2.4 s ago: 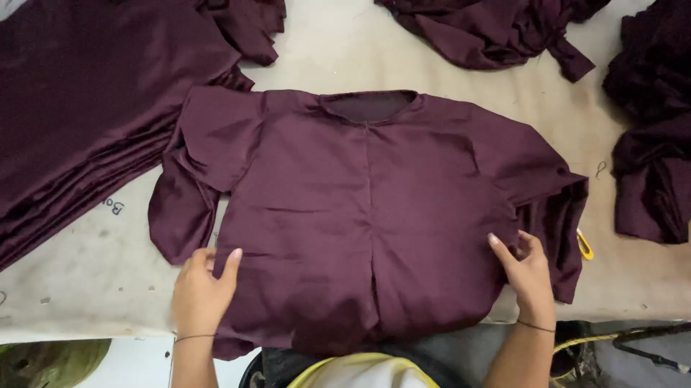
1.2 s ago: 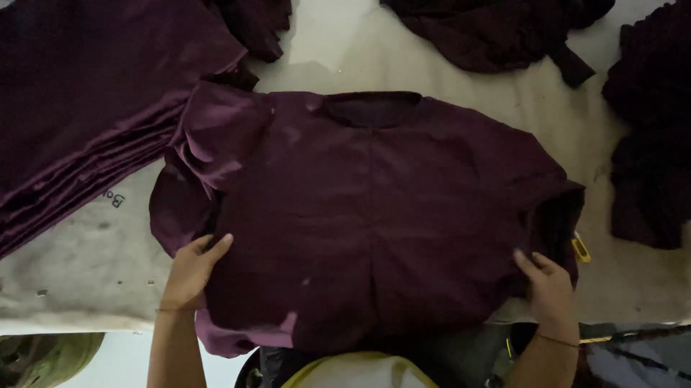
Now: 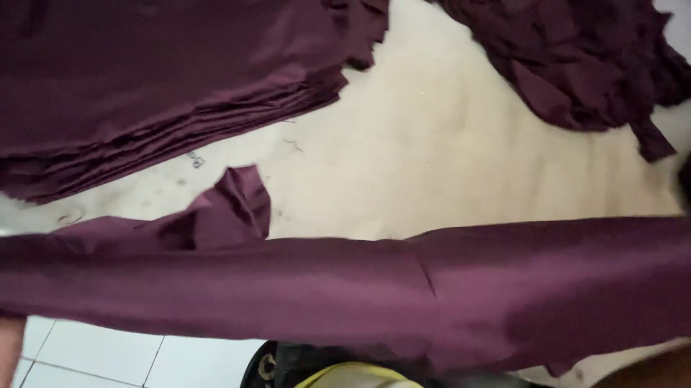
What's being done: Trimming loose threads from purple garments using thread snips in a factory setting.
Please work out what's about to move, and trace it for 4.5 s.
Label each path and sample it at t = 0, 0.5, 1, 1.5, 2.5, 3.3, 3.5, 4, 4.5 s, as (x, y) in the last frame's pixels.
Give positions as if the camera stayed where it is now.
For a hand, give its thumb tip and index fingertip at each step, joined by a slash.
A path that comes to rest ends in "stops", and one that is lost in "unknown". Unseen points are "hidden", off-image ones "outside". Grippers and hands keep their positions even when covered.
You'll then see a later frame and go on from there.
purple satin blouse: (356, 291) (234, 123) (164, 27) (163, 28) (251, 16) stops
yellow thread snips: hidden hidden hidden hidden (612, 294) (604, 127) (613, 98) (556, 146) (546, 175)
crumpled purple garment: hidden hidden hidden hidden hidden (565, 89) (565, 89) (576, 76) (575, 105)

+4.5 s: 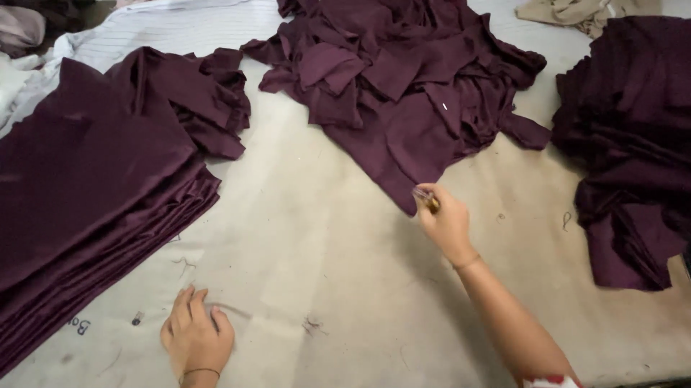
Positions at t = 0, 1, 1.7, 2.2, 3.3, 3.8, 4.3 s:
purple satin blouse: hidden (423, 146) (375, 217) hidden hidden hidden (224, 290)
yellow thread snips: (428, 200) (377, 262) outside (444, 344) (380, 243) (435, 111) (434, 179)
crumpled purple garment: (405, 145) (419, 211) (419, 211) (419, 211) (419, 211) (447, 82) (445, 101)
left hand: (213, 312)/(204, 294) (213, 310)/(205, 291) outside/(251, 383) unknown
right hand: (419, 199)/(423, 187) (360, 256)/(362, 258) outside (418, 335)/(412, 330) (372, 239)/(363, 236) (432, 116)/(431, 115) (423, 178)/(422, 169)

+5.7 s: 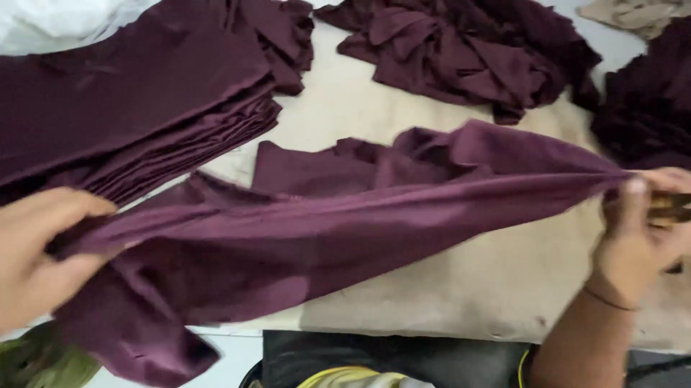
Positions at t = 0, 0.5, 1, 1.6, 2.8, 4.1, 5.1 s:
purple satin blouse: (335, 221) (389, 136) (417, 93) (385, 177) (376, 170) (412, 124) (413, 103)
yellow thread snips: (667, 208) hidden hidden (557, 271) (477, 253) (493, 137) (452, 130)

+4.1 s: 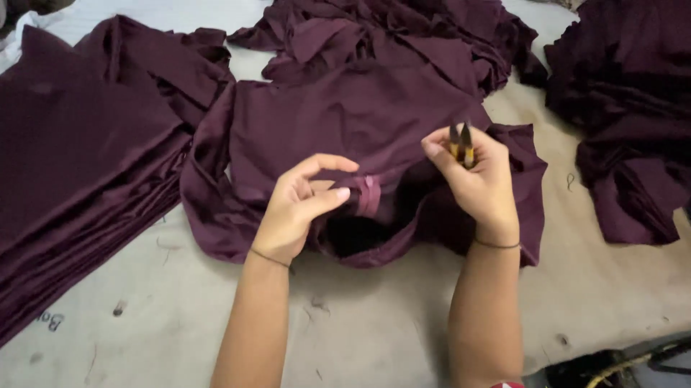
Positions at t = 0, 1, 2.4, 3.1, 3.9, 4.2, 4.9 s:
purple satin blouse: (362, 151) (356, 127) stops
yellow thread snips: (462, 148) (411, 151) (401, 162) (396, 165) (437, 150) (472, 128) (498, 114)
left hand: (343, 192)/(347, 160) (357, 177)/(358, 182) (339, 159)/(356, 156) (350, 165)/(366, 155) (348, 171)/(352, 153) (356, 193)/(334, 186) (340, 183)/(337, 181)
right hand: (429, 144)/(432, 138) (373, 156)/(375, 158) (381, 169)/(397, 154) (373, 171)/(394, 156) (389, 162)/(409, 159) (424, 134)/(449, 144) (449, 117)/(468, 126)

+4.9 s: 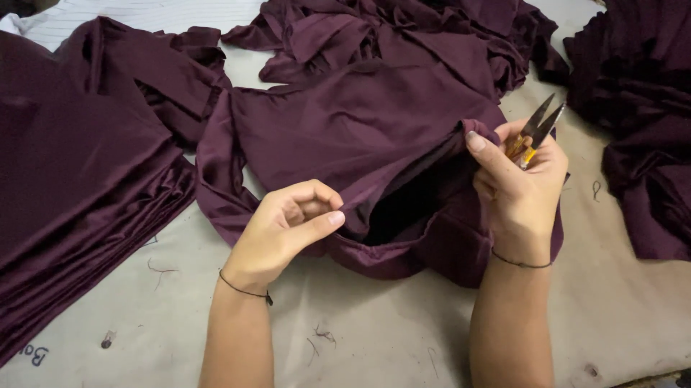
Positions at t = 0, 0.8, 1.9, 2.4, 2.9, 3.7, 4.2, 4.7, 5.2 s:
purple satin blouse: (362, 145) (367, 135) (373, 137) (361, 134) (360, 131) (352, 145) (353, 147) stops
yellow thread snips: (531, 137) (388, 215) (418, 162) (465, 149) (471, 153) (484, 136) (465, 155) (413, 205) (441, 179)
left hand: (344, 218)/(341, 216) (294, 166)/(295, 157) (248, 182)/(260, 155) (252, 189)/(256, 210) (306, 180)/(282, 167) (335, 205)/(340, 192) (339, 205)/(344, 197) (361, 213)/(365, 214) (348, 201)/(351, 199)
right hand: (471, 138)/(494, 150) (380, 212)/(374, 201) (397, 176)/(404, 188) (459, 137)/(457, 158) (459, 140)/(458, 166) (461, 144)/(464, 172) (425, 152)/(428, 136) (379, 202)/(383, 209) (408, 195)/(400, 171)

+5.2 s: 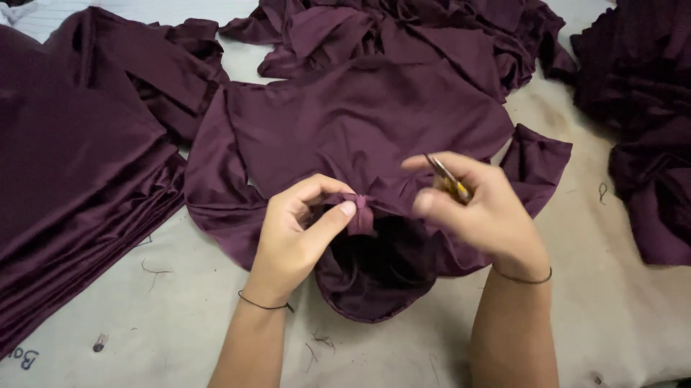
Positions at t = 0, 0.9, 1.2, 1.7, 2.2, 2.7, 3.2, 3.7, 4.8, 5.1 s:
purple satin blouse: (362, 145) (358, 180) (358, 180) (360, 178) (357, 174) (347, 168) stops
yellow thread snips: (449, 181) (560, 148) (583, 188) (595, 145) (421, 228) (425, 184) (433, 185) (432, 195) (420, 191) (425, 184)
left hand: (351, 204)/(355, 202) (375, 307)/(376, 284) (392, 283)/(390, 252) (406, 247)/(411, 229) (352, 193)/(347, 172) (349, 214)/(370, 177) (351, 201)/(383, 180) (345, 209)/(374, 191) (375, 203)/(390, 174) (375, 216)/(375, 178)
right hand: (414, 197)/(406, 172) (532, 157)/(530, 185) (557, 167)/(565, 191) (566, 137)/(568, 136) (386, 238)/(390, 237) (382, 195)/(392, 174) (419, 177)/(404, 160) (400, 182)/(396, 179) (380, 209)/(390, 186) (394, 194)/(396, 189)

